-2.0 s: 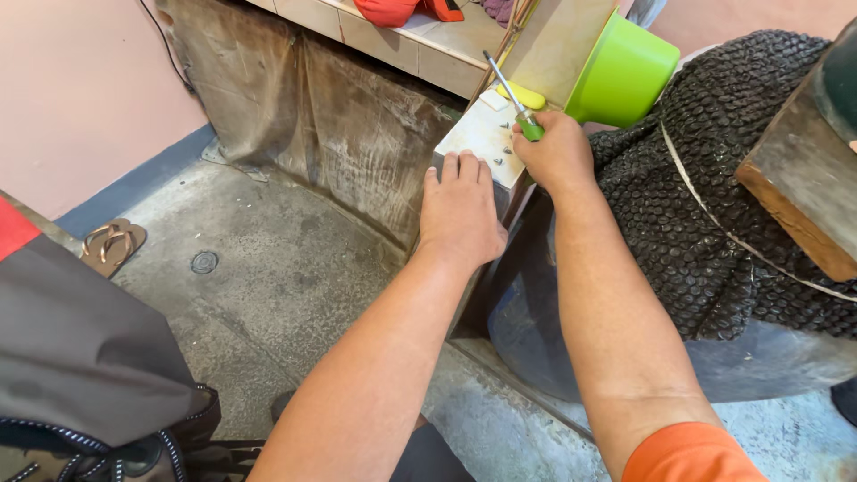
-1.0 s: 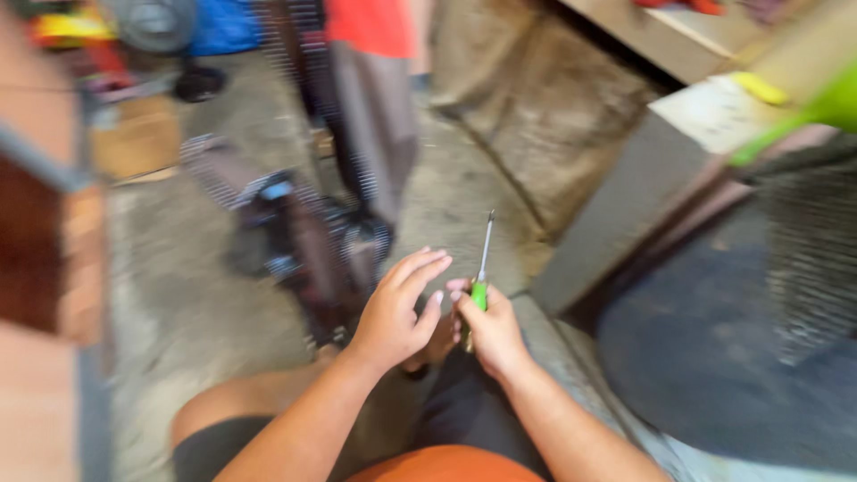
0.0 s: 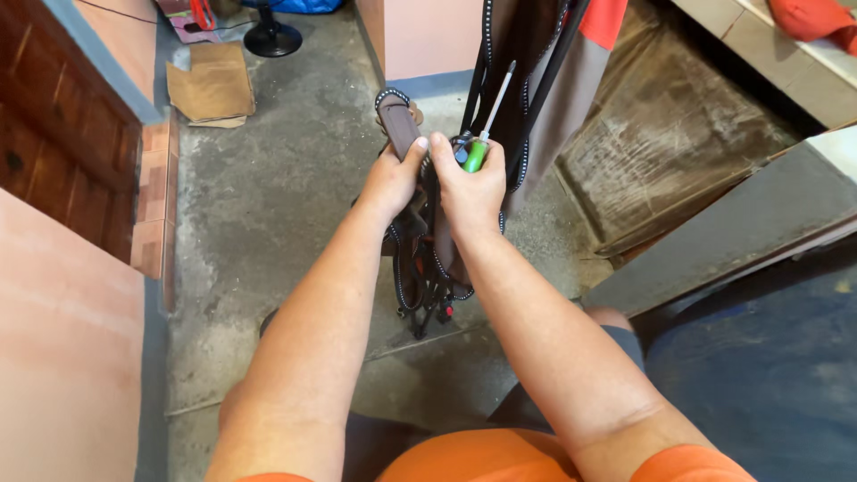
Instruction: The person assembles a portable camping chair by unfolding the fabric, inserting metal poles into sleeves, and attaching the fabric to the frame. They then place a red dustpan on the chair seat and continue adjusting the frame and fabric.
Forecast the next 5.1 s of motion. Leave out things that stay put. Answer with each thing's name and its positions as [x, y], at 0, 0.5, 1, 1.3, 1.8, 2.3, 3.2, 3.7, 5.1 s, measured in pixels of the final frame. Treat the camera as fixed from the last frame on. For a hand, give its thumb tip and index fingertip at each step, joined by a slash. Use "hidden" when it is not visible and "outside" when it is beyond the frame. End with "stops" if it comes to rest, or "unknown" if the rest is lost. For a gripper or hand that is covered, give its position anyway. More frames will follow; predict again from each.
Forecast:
green-handled screwdriver: [483, 138] [520, 150] [624, 136] [575, 130] [590, 147] [519, 146] [579, 198] [587, 206] [537, 207]
brown folding camping chair: [462, 181] [442, 196] [410, 184] [378, 173] [416, 184] [413, 183] [413, 213] [421, 201] [371, 167]
brown fabric armrest with cup holder: [399, 131] [353, 149] [310, 192] [327, 194] [334, 188] [340, 192] [293, 261] [323, 224] [239, 209]
left hand: [419, 142]/[415, 143] [363, 147]/[373, 149] [312, 187]/[313, 178] [332, 184]/[336, 177] [338, 179]/[339, 176] [346, 182]/[349, 179] [259, 277]/[280, 273] [314, 220]/[331, 229] [209, 251]/[234, 263]
right hand: [436, 137]/[461, 144] [478, 166]/[489, 164] [585, 139]/[585, 130] [549, 137]/[547, 132] [554, 156]/[563, 147] [493, 152]/[494, 149] [556, 202]/[558, 202] [562, 204]/[564, 203] [516, 202]/[519, 202]

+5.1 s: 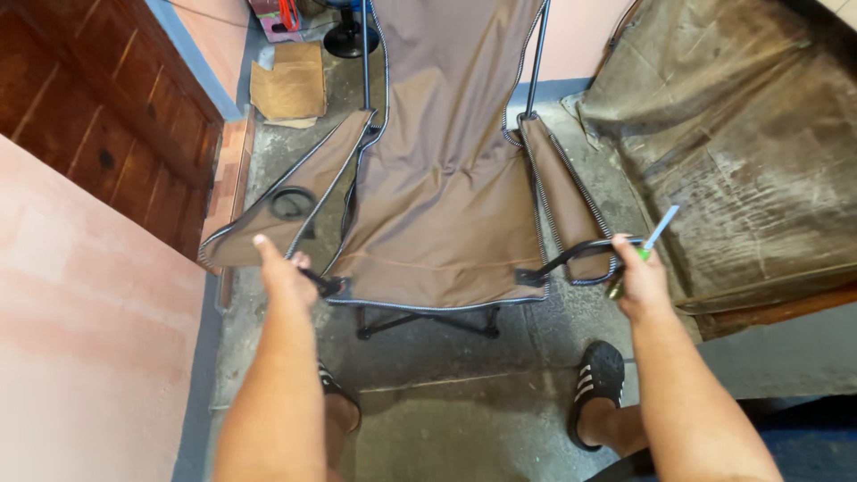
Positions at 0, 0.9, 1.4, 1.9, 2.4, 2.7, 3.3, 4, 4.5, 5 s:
green-handled screwdriver: [647, 249] [684, 280] [660, 306] [706, 282] [733, 279] [703, 286] [681, 311] outside outside outside
brown folding camping chair: [442, 171] [449, 172] [471, 178] [476, 185] [487, 186] [483, 183] [468, 139] stops
brown fabric armrest with cup holder: [292, 198] [278, 172] stops
left hand: [256, 244]/[282, 254] [614, 283]/[610, 258] [635, 277]/[643, 267] [638, 280]/[639, 271] [638, 286]/[623, 266] [609, 290]/[631, 267] [626, 320]/[634, 278] [817, 368]/outside outside outside
right hand: [618, 238]/[621, 238] [680, 259]/[660, 254] [652, 273]/[643, 280] [677, 267]/[674, 272] [708, 262]/[700, 269] [672, 273]/[669, 273] [655, 321]/[673, 301] [806, 332]/[827, 314] outside outside

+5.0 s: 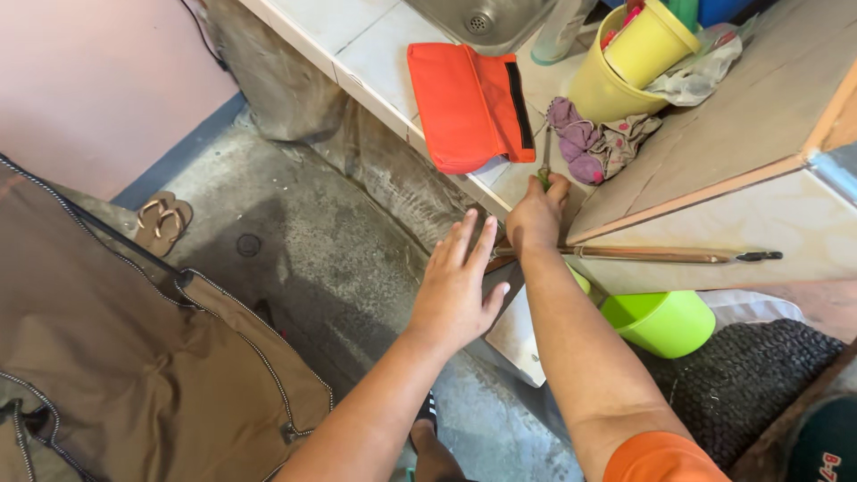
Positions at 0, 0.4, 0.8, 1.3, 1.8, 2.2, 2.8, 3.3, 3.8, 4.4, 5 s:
green-handled screwdriver: [545, 166] [558, 195] [558, 195] hidden hidden hidden hidden hidden hidden hidden hidden
brown folding camping chair: [134, 368] [134, 368] [134, 368] [151, 406] [144, 410] [141, 413] [160, 408] [171, 394] [144, 410] [232, 316] [232, 316]
brown fabric armrest with cup holder: [66, 453] [66, 453] [66, 453] [66, 453] [66, 453] [66, 453] [66, 453] [66, 453] [66, 453] [66, 453] outside
left hand: [504, 288]/[491, 219] [482, 286]/[498, 223] [405, 356]/[395, 296] [321, 455]/[311, 431] [325, 445]/[303, 421] [326, 445]/[322, 433] [325, 427]/[313, 415] [317, 393]/[290, 389] [302, 420]/[278, 414] outside outside
right hand: [522, 209]/[531, 179] [507, 230]/[522, 200] [415, 330]/[413, 299] [337, 419]/[345, 409] [346, 403]/[351, 398] [362, 396]/[365, 389] [344, 315]/[339, 314] [370, 343]/[376, 334] [353, 367]/[356, 361] outside outside

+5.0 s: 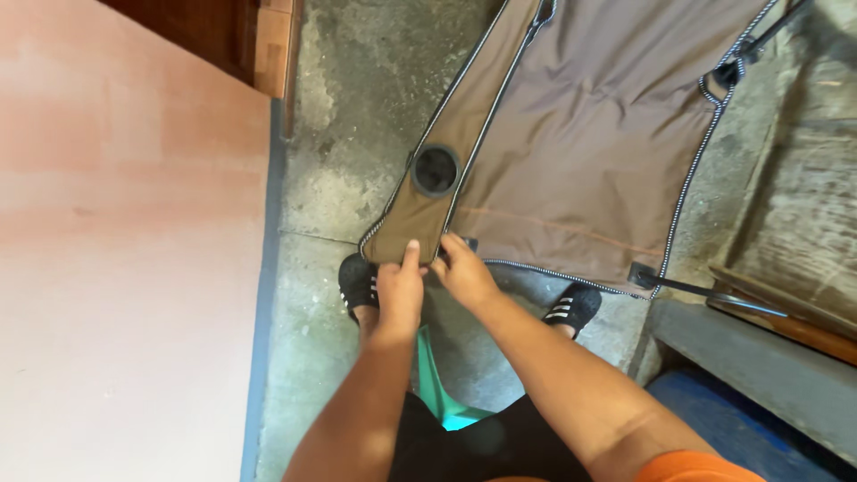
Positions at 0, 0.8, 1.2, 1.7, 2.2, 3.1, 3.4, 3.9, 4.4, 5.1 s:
brown folding camping chair: [609, 100] [623, 91] [656, 86] [656, 86] [656, 86] [672, 37] [703, 21] outside outside [796, 14]
brown fabric armrest with cup holder: [442, 150] [423, 136] [518, 161] [509, 171] [494, 122] [500, 93] stops
left hand: [412, 242]/[416, 248] [365, 197]/[372, 195] [537, 197]/[524, 200] [537, 163]/[488, 158] [619, 74]/[589, 20] outside outside outside outside outside
right hand: [432, 260]/[433, 244] [425, 274]/[459, 263] [577, 220]/[555, 226] [562, 173]/[564, 172] [532, 151]/[530, 135] outside outside outside outside outside

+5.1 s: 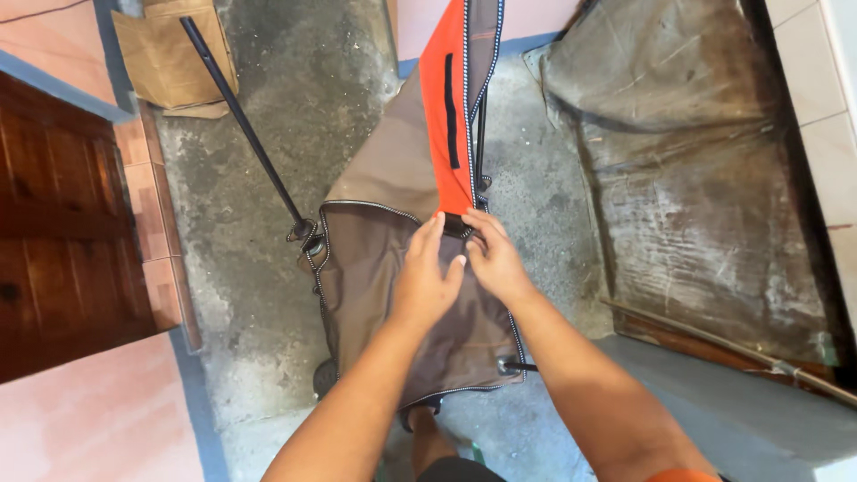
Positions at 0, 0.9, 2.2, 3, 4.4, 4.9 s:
brown folding camping chair: [402, 254] [466, 220] [507, 159] [461, 256] [451, 255] [451, 255]
brown fabric armrest with cup holder: [339, 251] [339, 251] [339, 251] [339, 251] [339, 251] [368, 244]
left hand: [461, 261]/[438, 214] [464, 233]/[457, 172] [572, 21]/outside [489, 320]/[508, 268] [373, 254]/[365, 249] [354, 202]/[350, 206]
right hand: [471, 243]/[464, 219] [506, 234]/[513, 214] outside [551, 303]/[538, 297] [413, 257]/[411, 254] [365, 197]/[364, 201]

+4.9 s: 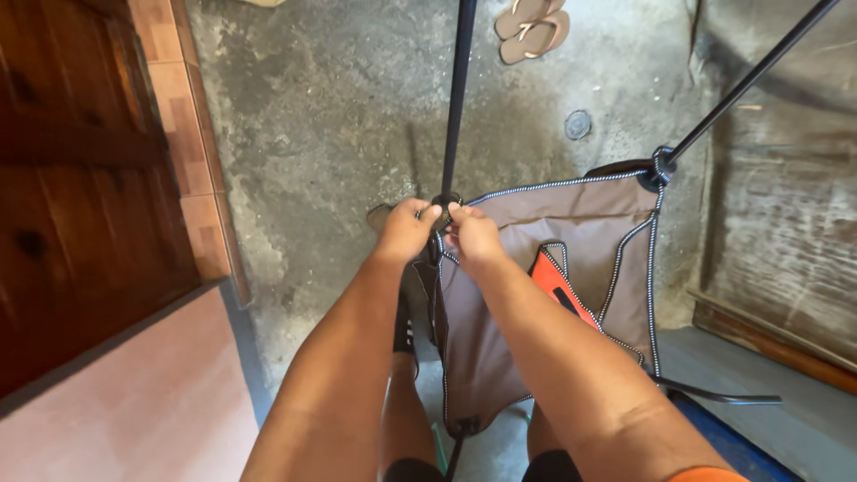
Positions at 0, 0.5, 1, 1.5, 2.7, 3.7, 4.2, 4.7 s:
brown fabric armrest with cup holder: [418, 225] [428, 233] [423, 193] [409, 106] [601, 357] outside outside outside
left hand: [437, 210]/[428, 209] [427, 201]/[432, 207] [425, 134]/[434, 138] outside/[414, 1] outside outside outside outside
right hand: [454, 205]/[450, 211] [446, 210]/[438, 208] [456, 149]/[443, 146] [441, 1]/[422, 10] outside/[554, 432] outside outside outside

